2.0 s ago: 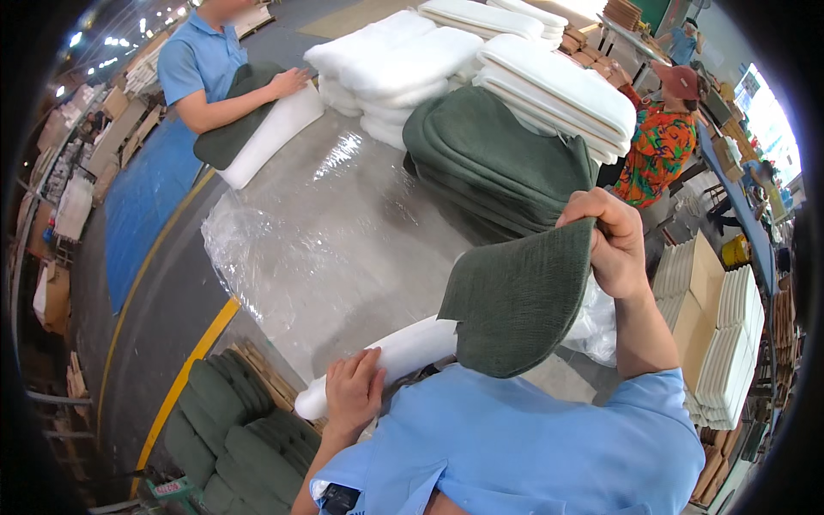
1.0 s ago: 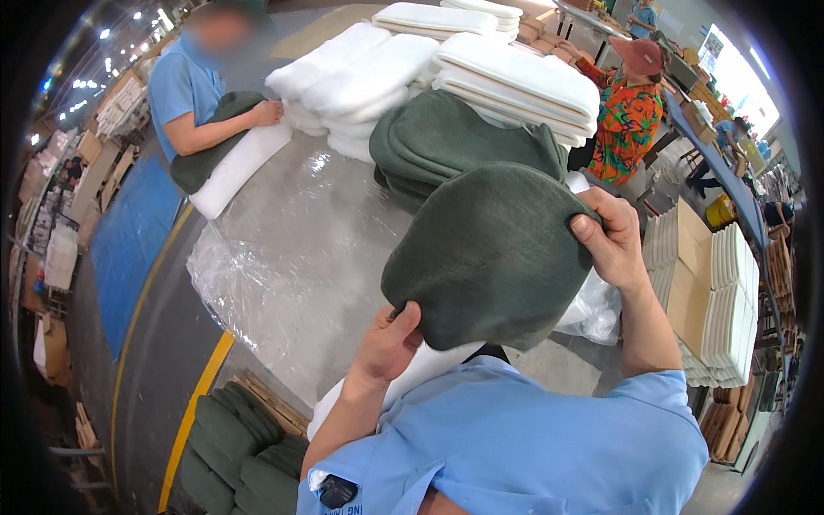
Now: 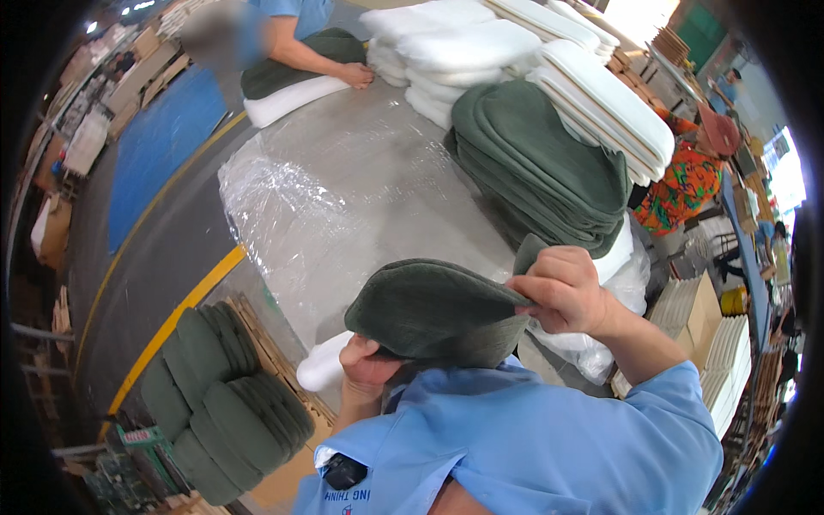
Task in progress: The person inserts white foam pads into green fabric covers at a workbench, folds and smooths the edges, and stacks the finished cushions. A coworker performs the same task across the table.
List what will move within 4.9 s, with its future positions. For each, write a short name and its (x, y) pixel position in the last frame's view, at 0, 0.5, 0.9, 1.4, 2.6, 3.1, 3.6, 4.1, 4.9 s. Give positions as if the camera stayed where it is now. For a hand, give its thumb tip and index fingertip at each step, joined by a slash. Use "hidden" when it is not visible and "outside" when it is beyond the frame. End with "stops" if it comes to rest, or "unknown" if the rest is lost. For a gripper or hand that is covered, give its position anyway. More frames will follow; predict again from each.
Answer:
green fabric cover: (438, 315) (422, 334) (443, 338) (412, 335) (394, 375) (405, 361) (393, 361) (375, 360) (370, 340)
left hand: (371, 341)/(391, 301) (327, 331)/(358, 321) (361, 334)/(375, 329) (338, 347)/(335, 333) (371, 376)/(382, 332) (376, 392)/(367, 391) (358, 393)/(361, 368) (337, 401)/(337, 375) (317, 367)/(313, 355)
right hand: (513, 310)/(512, 285) (507, 368)/(479, 353) (369, 307)/(362, 309) (357, 337)/(360, 343) (339, 394)/(313, 390) (380, 349)/(349, 354) (358, 350)/(342, 351) (325, 378)/(346, 369) (302, 342)/(304, 350)

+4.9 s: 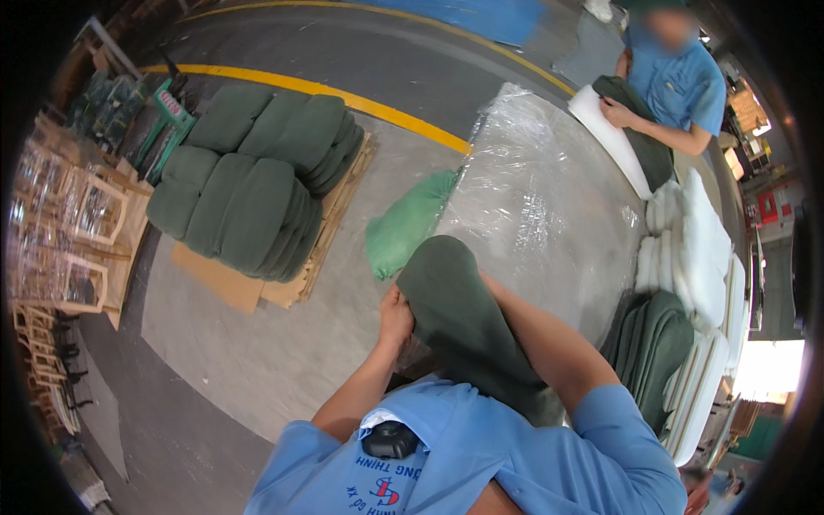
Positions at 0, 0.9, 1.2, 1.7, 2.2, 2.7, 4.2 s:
green fabric cover: (470, 328) (522, 329) (511, 339) (495, 372) (476, 403) (514, 442) (526, 447)
left hand: (409, 285)/(417, 274) (426, 298)/(431, 288) (417, 319)/(421, 292) (408, 350)/(413, 321) (397, 330)/(401, 319) (512, 404)/(521, 395) (536, 422)/(533, 418)
right hand: (437, 264)/(423, 266) (605, 379)/(610, 371) (596, 393)/(608, 377) (571, 432)/(583, 428) (531, 474)/(545, 470) (514, 491)/(532, 489) (522, 490)/(529, 491)

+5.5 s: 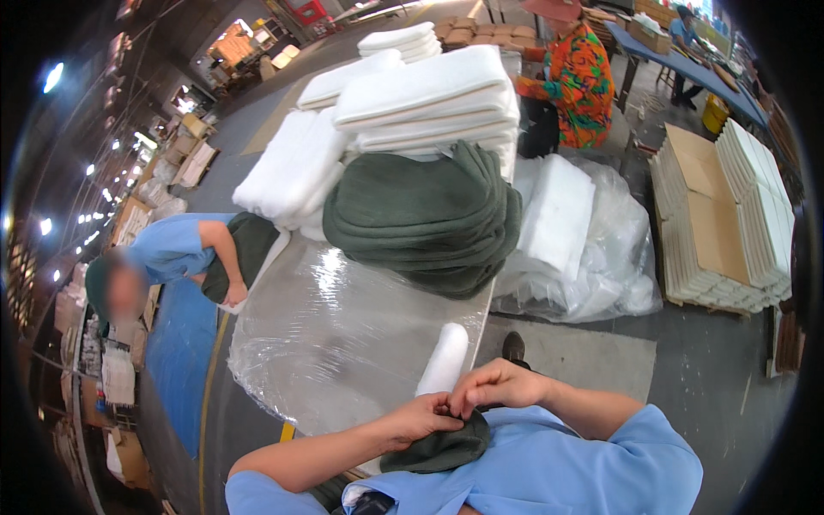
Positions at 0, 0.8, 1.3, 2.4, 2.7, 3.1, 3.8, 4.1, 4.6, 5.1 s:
green fabric cover: (440, 447) (430, 431) (437, 414) (427, 423) (424, 426) (415, 428) (410, 424) (407, 425) (406, 412) (412, 381)
white foam pad: (442, 367) (442, 367) (442, 367) (442, 367) (442, 367) (442, 367) (442, 367) (442, 367) (449, 352) (447, 332)
left hand: (464, 422)/(464, 411) (451, 408)/(451, 398) (451, 396)/(436, 391) (444, 401)/(440, 395) (451, 398)/(442, 391) (444, 393)/(437, 387) (446, 396)/(433, 390) (444, 400)/(429, 392) (449, 376)/(442, 366) (451, 346)/(444, 342)
right hand: (469, 398)/(457, 408) (461, 410)/(453, 407) (452, 400)/(456, 394) (434, 410)/(432, 397) (459, 410)/(449, 403) (453, 408)/(455, 404) (454, 397)/(446, 399) (451, 404)/(446, 401) (458, 386)/(459, 380) (453, 348)/(451, 347)

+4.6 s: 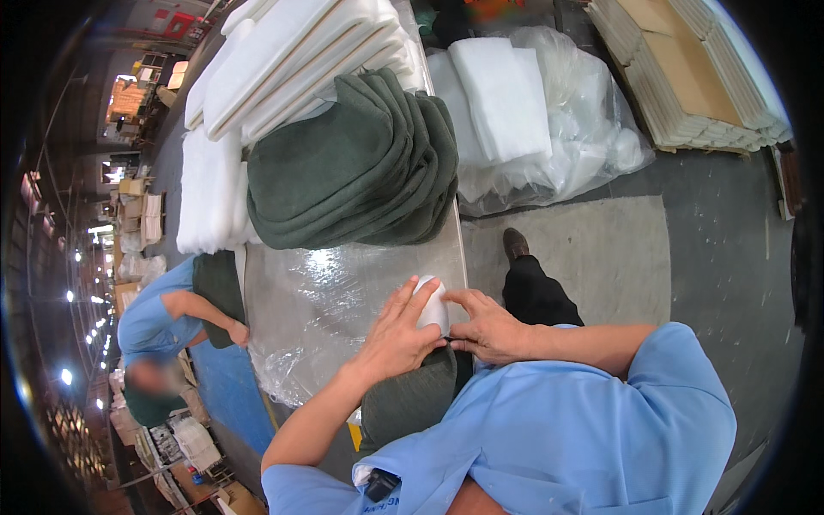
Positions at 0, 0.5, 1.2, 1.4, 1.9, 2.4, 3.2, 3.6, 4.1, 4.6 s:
green fabric cover: (409, 397) (404, 362) (419, 341) (437, 331) (451, 344) (470, 346) (500, 347) (467, 353) (476, 349) (455, 355)
white foam pad: (433, 309) (422, 284) (442, 287) (474, 277) (476, 268) hidden hidden (476, 277) (483, 270) (469, 267)
left hand: (439, 342)/(427, 335) (430, 307)/(422, 303) (442, 283)/(438, 298) (469, 276)/(461, 289) (474, 263)/(463, 280) (481, 262)/(476, 277) (496, 266)/(492, 270) (449, 303)/(447, 313) (433, 320)/(432, 325) (410, 389)/(413, 392)
right hand: (454, 347)/(453, 339) (434, 307)/(433, 304) (445, 294)/(453, 304) (471, 284)/(476, 296) (479, 262)/(463, 273) (481, 258)/(469, 274) (502, 284)/(493, 298) (487, 268)/(481, 281) (490, 274)/(484, 285) (504, 234)/(501, 231)

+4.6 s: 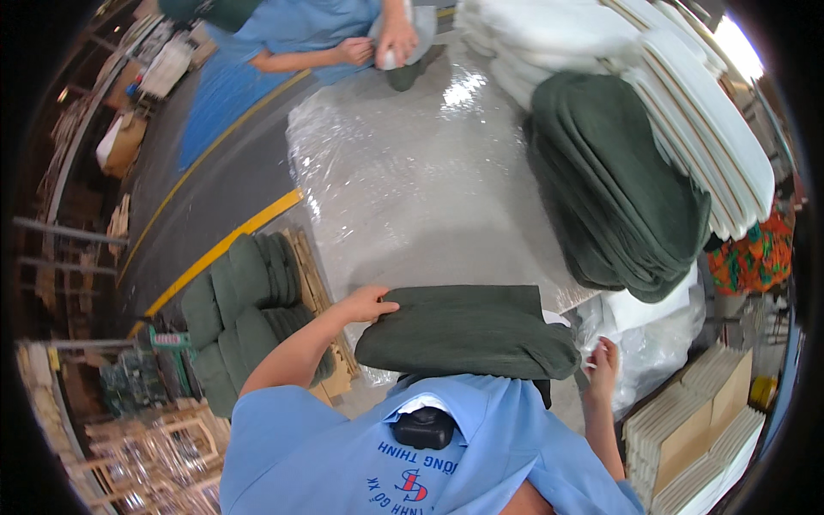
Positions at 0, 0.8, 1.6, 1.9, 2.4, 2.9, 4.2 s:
green fabric cover: (463, 332) (487, 267) (455, 283) (469, 305) (484, 328) (481, 342) (495, 360)
white foam pad: (555, 318) (391, 225) (542, 245) (542, 282) (555, 307) (549, 311) (544, 324)
left hand: (405, 300)/(396, 301) (428, 285)/(434, 281) (481, 253)/(482, 266) (485, 284)/(486, 299) (499, 290)/(491, 285) (509, 303)/(506, 294) (523, 317)/(534, 311)
right hand: (592, 343)/(589, 337) (532, 297)/(536, 266) (475, 361)/(470, 343) (537, 310)/(529, 305) (547, 326)/(536, 320) (549, 330)/(531, 310) (546, 340)/(542, 340)

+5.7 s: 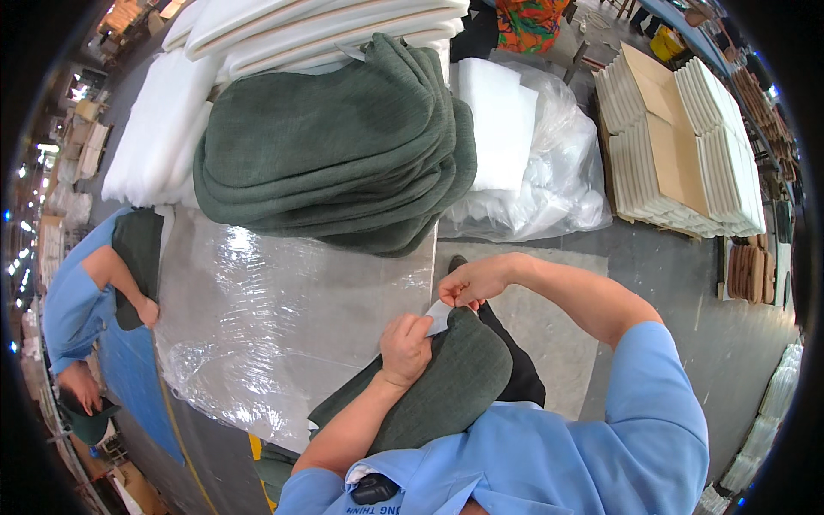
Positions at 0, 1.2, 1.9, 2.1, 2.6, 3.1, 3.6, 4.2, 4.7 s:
green fabric cover: (438, 386) (454, 387) (454, 380) (456, 381) (440, 384) (437, 370) (438, 378) (414, 368) (398, 383)
white foam pad: (440, 310) (469, 315) hidden hidden hidden hidden hidden hidden hidden
left hand: (424, 335)/(430, 321) (462, 309)/(453, 318) (467, 298)/(459, 300) (463, 299)/(456, 299) (451, 311)/(442, 308) (441, 309)/(432, 310) (451, 307)/(441, 307) (388, 385)/(391, 355) (297, 419)/(294, 420)
right hand: (456, 305)/(454, 308) (469, 315)/(469, 317) (469, 307)/(471, 308) (462, 314)/(461, 314) (445, 329)/(439, 333) (464, 309)/(459, 321) (460, 317)/(466, 332) (494, 286)/(472, 303) (458, 322)/(471, 306)

